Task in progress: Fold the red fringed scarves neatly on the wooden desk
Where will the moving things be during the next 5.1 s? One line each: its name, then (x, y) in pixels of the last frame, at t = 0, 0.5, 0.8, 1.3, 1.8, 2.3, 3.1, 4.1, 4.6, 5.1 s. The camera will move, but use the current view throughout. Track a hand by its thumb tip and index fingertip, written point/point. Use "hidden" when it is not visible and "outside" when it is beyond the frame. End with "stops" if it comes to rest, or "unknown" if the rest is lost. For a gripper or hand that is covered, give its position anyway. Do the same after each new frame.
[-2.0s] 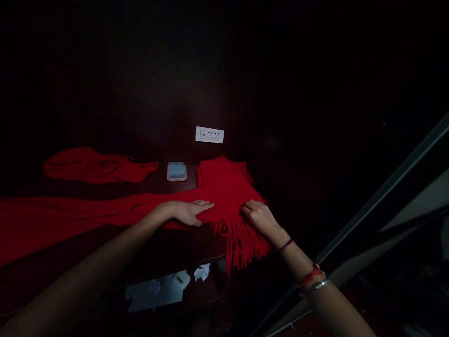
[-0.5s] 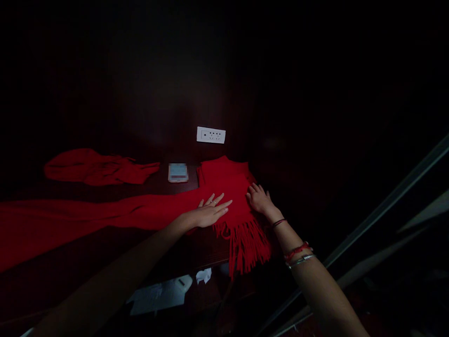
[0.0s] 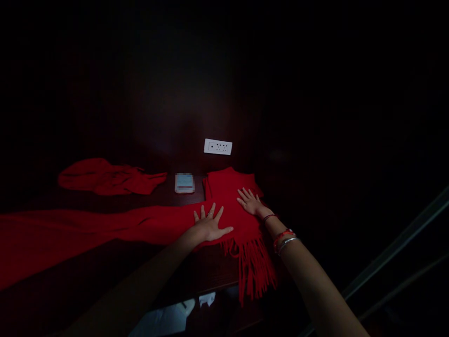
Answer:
long red fringed scarf: (157, 224) (154, 224) (154, 224) (154, 225) (156, 225) (145, 225) (138, 223) (142, 223) stops
right hand: (236, 199)/(238, 190) (235, 211)/(235, 201) (240, 208)/(240, 197) (241, 203)/(240, 193) (245, 196)/(246, 189) (227, 220)/(225, 206) (221, 229)/(216, 217) (212, 213)/(212, 213) (217, 209)/(215, 212) (217, 208)/(215, 210)

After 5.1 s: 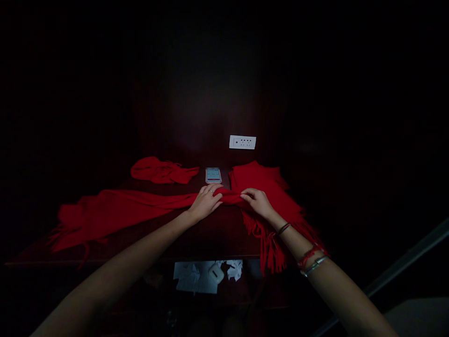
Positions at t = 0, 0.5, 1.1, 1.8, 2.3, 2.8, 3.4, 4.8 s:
long red fringed scarf: (184, 200) (183, 200) (183, 209) (178, 194) (174, 196) (165, 200) (165, 200) (179, 205)
left hand: (222, 202)/(222, 199) (218, 197)/(219, 197) (209, 221)/(206, 219) (140, 174)/(136, 174) (106, 158)/(111, 153) (138, 204)/(135, 194) (200, 220)/(208, 216) (230, 217)/(227, 219)
right hand: (242, 195)/(239, 196) (241, 191)/(240, 194) (242, 203)/(241, 205) (248, 204)/(250, 209) (252, 207)/(250, 209) (220, 205)/(218, 200) (231, 225)/(224, 212) (256, 221)/(253, 216)

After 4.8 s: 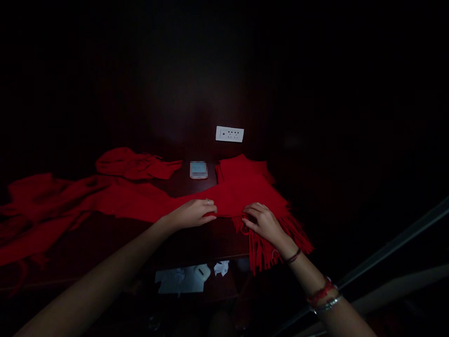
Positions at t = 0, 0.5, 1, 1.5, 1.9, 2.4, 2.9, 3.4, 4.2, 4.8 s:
long red fringed scarf: (158, 205) (154, 206) (156, 207) (156, 206) (156, 206) (155, 205) (153, 205) (150, 203) stops
left hand: (217, 216)/(214, 217) (207, 211)/(217, 212) (217, 221)/(216, 217) (217, 215)/(214, 215) (216, 213)/(214, 213) (212, 210)/(211, 211) (208, 209)/(209, 210) (198, 209)/(203, 208) (190, 206)/(199, 203) (197, 203)/(199, 203)
right hand: (245, 218)/(242, 213) (245, 214)/(243, 213) (243, 216)/(239, 210) (231, 217)/(230, 214) (228, 213)/(229, 216) (229, 212)/(228, 214) (220, 209)/(218, 211) (217, 209)/(214, 212) (217, 206)/(216, 212) (207, 209)/(207, 204)

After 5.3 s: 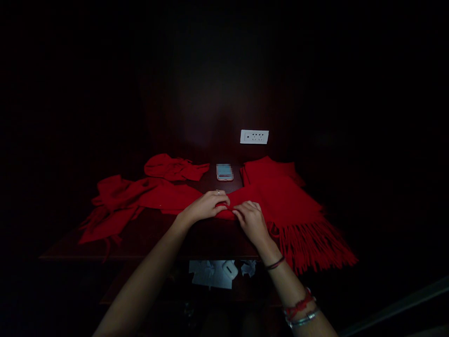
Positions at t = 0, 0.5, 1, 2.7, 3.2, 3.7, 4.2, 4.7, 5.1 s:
long red fringed scarf: (187, 198) (186, 198) (186, 199) (192, 212) (183, 212) (182, 213) (184, 213) stops
left hand: (228, 206)/(229, 207) (224, 203)/(227, 204) (224, 203)/(226, 204) (183, 223)/(190, 225) (168, 210)/(177, 206) unknown
right hand: (234, 210)/(233, 208) (231, 208)/(231, 205) (230, 210)/(230, 207) (253, 226)/(242, 219) (258, 227)/(247, 220) (255, 226)/(248, 221) (253, 227)/(245, 220) (235, 232)/(235, 216) (232, 232)/(233, 215)

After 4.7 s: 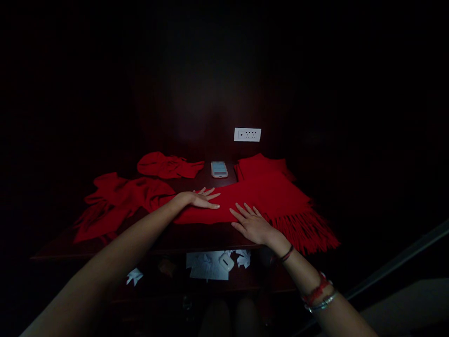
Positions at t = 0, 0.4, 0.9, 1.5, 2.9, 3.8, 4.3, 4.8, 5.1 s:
left hand: (220, 207)/(220, 195) (217, 208)/(223, 200) (202, 199)/(212, 199) (212, 195)/(217, 195) (225, 195)/(229, 192) (218, 205)/(224, 196) (217, 210)/(221, 199) (215, 210)/(219, 198) (216, 207)/(221, 196)

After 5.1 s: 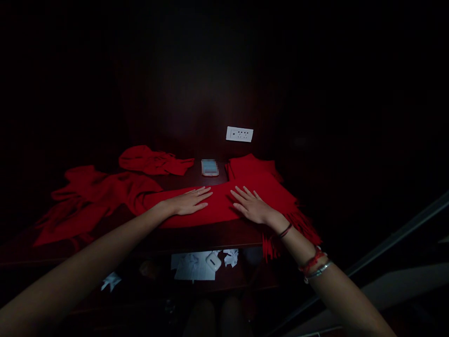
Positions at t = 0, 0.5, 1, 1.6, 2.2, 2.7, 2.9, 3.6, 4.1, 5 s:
left hand: (206, 206)/(212, 194) (187, 189)/(190, 189) (183, 196)/(189, 194) (185, 190)/(188, 184) (185, 187)/(183, 186) (181, 192)/(183, 188) (181, 193)/(182, 189) (195, 196)/(200, 188) (197, 207)/(201, 195) (198, 206)/(198, 194)
right hand: (236, 205)/(233, 193) (220, 208)/(219, 197) unknown

